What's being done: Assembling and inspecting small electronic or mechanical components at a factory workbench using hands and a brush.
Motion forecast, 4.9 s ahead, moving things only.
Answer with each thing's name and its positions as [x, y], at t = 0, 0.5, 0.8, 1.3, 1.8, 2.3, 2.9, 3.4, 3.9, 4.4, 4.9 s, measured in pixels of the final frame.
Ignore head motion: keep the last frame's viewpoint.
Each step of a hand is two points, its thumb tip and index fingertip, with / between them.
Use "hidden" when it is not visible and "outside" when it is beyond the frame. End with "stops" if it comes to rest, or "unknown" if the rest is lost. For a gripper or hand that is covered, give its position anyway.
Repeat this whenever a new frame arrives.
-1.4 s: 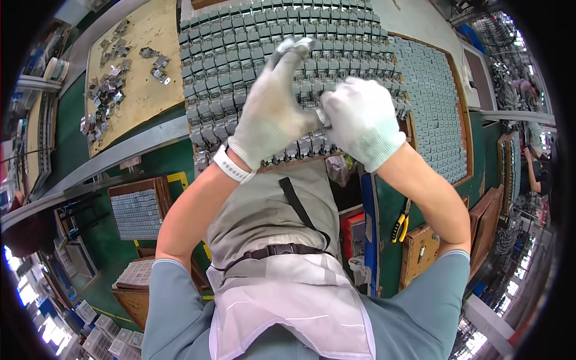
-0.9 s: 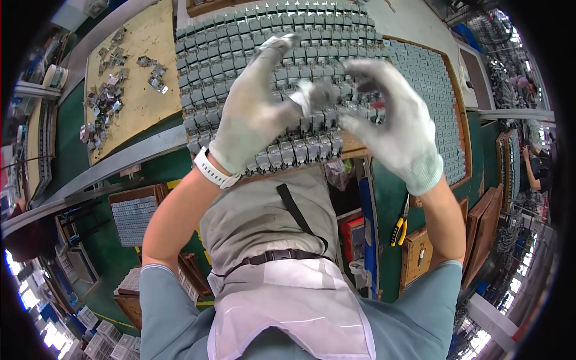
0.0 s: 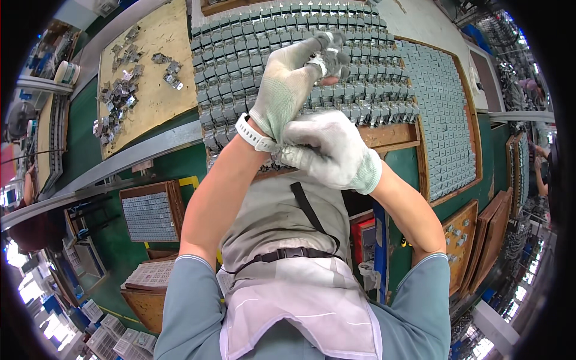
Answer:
shiny metal bracket: [173, 81] [173, 81] [173, 81] [173, 81] [169, 85] [158, 93] [297, 155] [304, 165] [330, 167] hidden hidden
grey plastic block component: hidden hidden hidden hidden hidden [406, 106] [310, 142] [320, 158] [341, 160] [362, 146] hidden
grey block with metal bracket: [329, 63] [319, 72] [233, 72] hidden hidden hidden hidden hidden hidden hidden hidden
left hand: [326, 64]/[341, 42] [317, 66]/[318, 52] [207, 65]/[230, 60] [164, 89]/[154, 73] [169, 98]/[169, 73] [188, 86]/[183, 70] [307, 172]/[297, 151] [304, 177]/[304, 160] [339, 187]/[336, 163] [306, 167]/[310, 141] [162, 85]/[165, 69]
right hand: [284, 160]/[291, 149] [306, 154]/[309, 148] [468, 90]/[466, 85] [470, 105]/[468, 102] [477, 110]/[475, 108] [411, 112]/[409, 94] [315, 165]/[312, 143] [314, 175]/[320, 140] [340, 206]/[357, 142] [366, 151]/[362, 124] [424, 145]/[429, 118]

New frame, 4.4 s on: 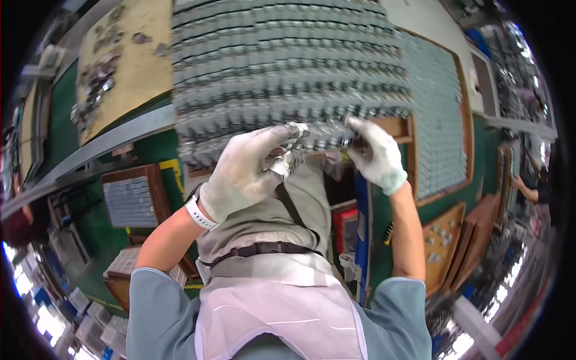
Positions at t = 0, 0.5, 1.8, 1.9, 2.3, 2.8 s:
shiny metal bracket: [162, 49] hidden [278, 127] [282, 130] [298, 142] [302, 149]
grey plastic block component: hidden hidden [332, 119] [318, 121] [310, 127] [315, 142]
left hand: [289, 159]/[297, 130] [149, 62]/[153, 46] [291, 137]/[282, 108] [293, 141]/[285, 111] [305, 153]/[295, 130] [296, 164]/[288, 150]
right hand: [358, 145]/[356, 116] [421, 145]/[429, 118] [366, 131]/[360, 104] [345, 136]/[337, 108] [314, 152]/[312, 127] [315, 162]/[314, 145]

